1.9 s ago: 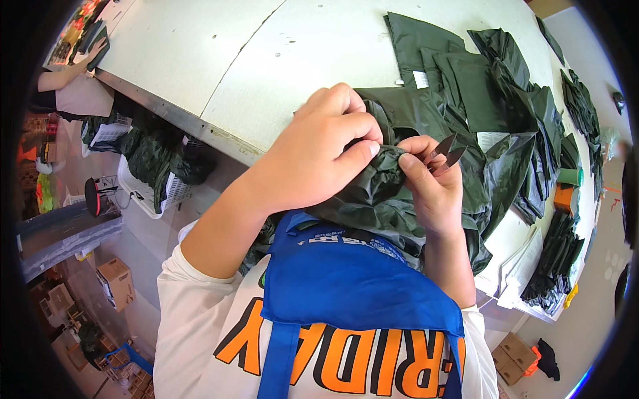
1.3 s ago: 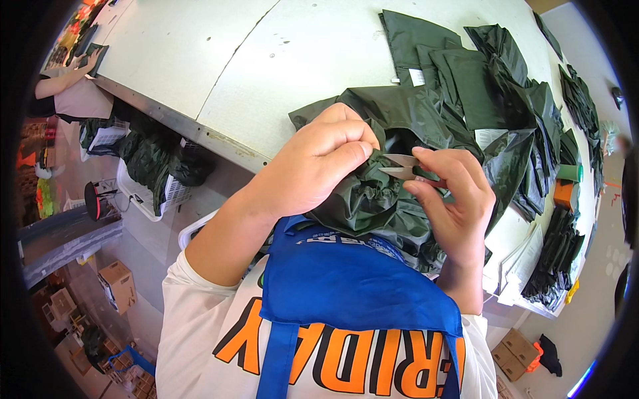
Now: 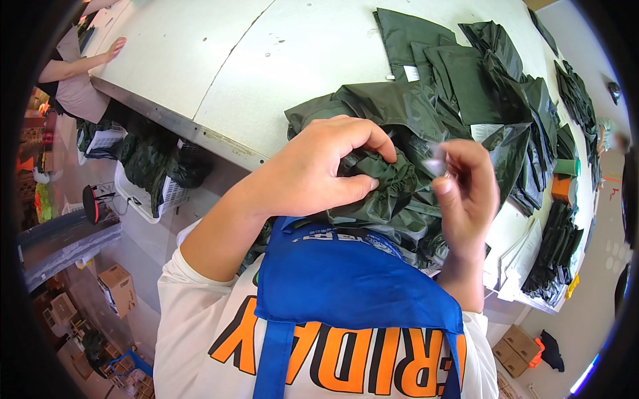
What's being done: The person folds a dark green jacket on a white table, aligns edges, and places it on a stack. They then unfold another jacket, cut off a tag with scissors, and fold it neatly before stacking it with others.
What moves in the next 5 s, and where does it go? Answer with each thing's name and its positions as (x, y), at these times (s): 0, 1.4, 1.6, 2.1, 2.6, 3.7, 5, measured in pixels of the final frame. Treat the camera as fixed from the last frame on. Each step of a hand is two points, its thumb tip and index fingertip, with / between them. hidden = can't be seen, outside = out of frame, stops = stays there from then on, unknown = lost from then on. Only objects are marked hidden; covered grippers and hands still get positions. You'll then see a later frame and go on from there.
dark green jacket: (389, 170) (383, 151) (405, 146) (365, 142) (354, 138) (365, 134) (332, 119)
small thread scissors: (438, 166) (486, 148) (509, 140) (400, 100) (397, 129) hidden (386, 63)
left hand: (367, 184)/(383, 158) (333, 48)/(335, 27) (367, 56)/(354, 5) (273, 94)/(282, 84) (237, 35)/(248, 28) (393, 131)/(390, 106) (363, 139)/(352, 111)
right hand: (431, 178)/(445, 148) (456, 158)/(454, 155) (479, 142)/(478, 134) (397, 109)/(403, 94) (390, 131)/(406, 119) (458, 30)/(455, 20) (392, 115)/(368, 94)

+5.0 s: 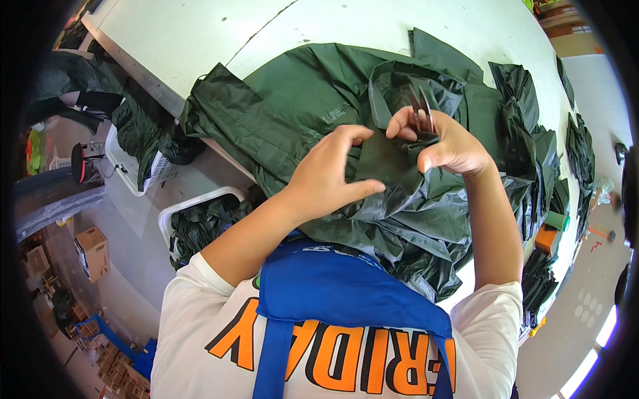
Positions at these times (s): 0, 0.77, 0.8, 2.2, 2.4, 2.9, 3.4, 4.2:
dark green jacket: (349, 155) (355, 152) (354, 151) (344, 153) (332, 161) (328, 183) (356, 191) (379, 175)
small thread scissors: (423, 113) (510, 111) (534, 109) (303, 166) (345, 136) (360, 117) (425, 110) (483, 239)
left hand: (376, 181)/(371, 147) (285, 123)/(293, 120) (280, 127)/(289, 125) (268, 117)/(266, 114) (265, 116)/(263, 112) (294, 139)/(292, 135) (329, 202)/(323, 194) (231, 27)/(238, 23)
right hand: (417, 175)/(393, 135) (495, 119)/(495, 110) (516, 114)/(514, 104) (292, 174)/(299, 166) (318, 157)/(316, 149) (325, 149)/(336, 145) (364, 122)/(374, 122) (491, 236)/(506, 248)

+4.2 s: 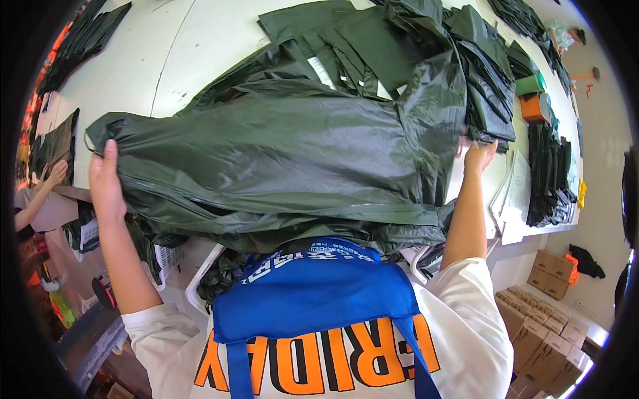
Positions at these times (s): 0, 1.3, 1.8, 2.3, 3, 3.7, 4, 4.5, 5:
dark green jacket: (295, 160) (271, 166) (262, 164) (245, 161) (292, 150) (302, 158) (299, 158) (305, 160) (293, 155)
left hand: (111, 143)/(117, 133) (127, 72)/(124, 50) (130, 69)/(131, 42) (116, 31)/outside (135, 122)/(133, 98) (287, 186)/(285, 180) (288, 184)/(284, 175) (173, 177)/(172, 171) (179, 166)/(183, 163)
right hand: (470, 141)/(493, 142) (465, 232)/(467, 238) (337, 182)/(334, 175) (218, 110)/(232, 126) (381, 216)/(396, 202) (385, 203)/(391, 199) (395, 199)/(402, 197) (365, 179)/(374, 174) (271, 179)/(273, 173)

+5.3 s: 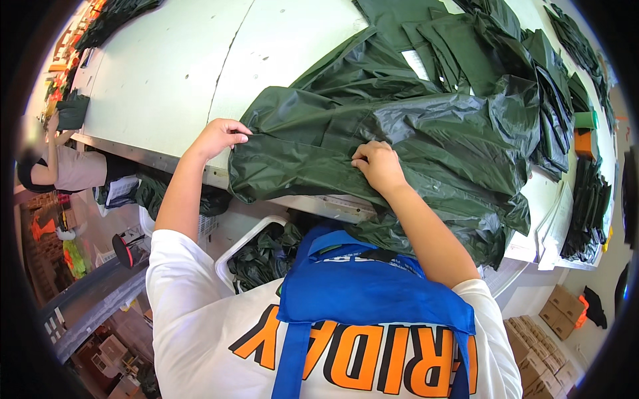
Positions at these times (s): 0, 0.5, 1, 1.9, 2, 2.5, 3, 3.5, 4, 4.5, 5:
dark green jacket: (384, 148) (391, 143) (387, 130) (393, 166) (398, 184) (524, 123) hidden (389, 76) (369, 103) (362, 91) (393, 105)
left hand: (245, 139)/(249, 135) (277, 81)/(269, 78) (277, 16)/(287, 22) (137, 63)/outside (82, 41)/outside unknown
right hand: (355, 164)/(358, 158) (431, 129)/(437, 116) (528, 143)/(527, 145) (578, 245)/(571, 233) (588, 281)/(586, 268) unknown

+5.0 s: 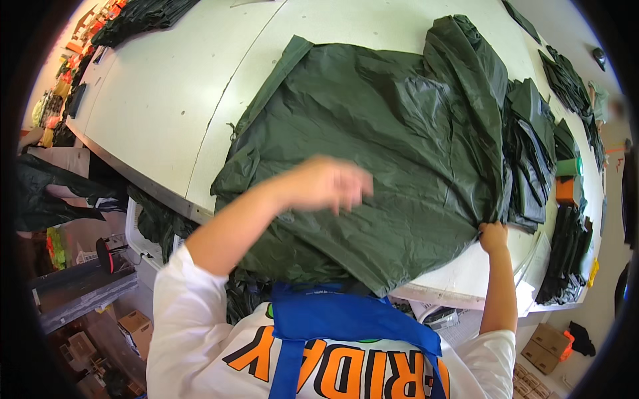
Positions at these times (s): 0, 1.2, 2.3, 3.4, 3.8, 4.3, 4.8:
dark green jacket: (369, 160) (335, 153) (335, 172) (337, 179) (317, 199) (306, 209) (301, 212)
left hand: (353, 194)/(362, 185) (230, 136)/(227, 138) (252, 200)/(240, 187) (219, 246)/(216, 241) (219, 262)/(213, 243) (220, 276)/(215, 280) (229, 276)/(214, 292)
right hand: (485, 234)/(482, 231) (449, 115)/(454, 102) (331, 254)/(312, 242) (388, 278)/(391, 255) (321, 277)/(310, 252) (253, 274)/(241, 274) (264, 285)/(250, 286)

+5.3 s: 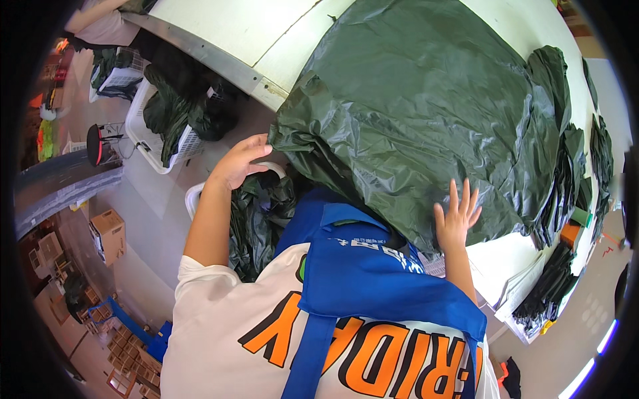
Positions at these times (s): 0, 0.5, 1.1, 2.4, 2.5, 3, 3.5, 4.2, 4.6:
dark green jacket: (414, 125) (423, 130) (440, 120) (441, 129) (441, 129) (421, 140) (403, 135) (435, 120) (440, 128)
left hand: (271, 148)/(274, 142) (275, 145)/(275, 137) (288, 50)/(283, 74) (331, 97)/(336, 72) (357, 108)/(369, 83) (415, 108)/(418, 96) (492, 129)/(502, 113) (482, 132)/(484, 120) (508, 86)/(502, 77)
right hand: (435, 206)/(452, 182) (441, 245)/(456, 227) (507, 217)/(513, 208) (491, 211)/(499, 202) (475, 202)/(484, 184) (541, 89)/(548, 98) (540, 89)/(543, 97) (490, 126)/(493, 107) (520, 195)/(529, 183)

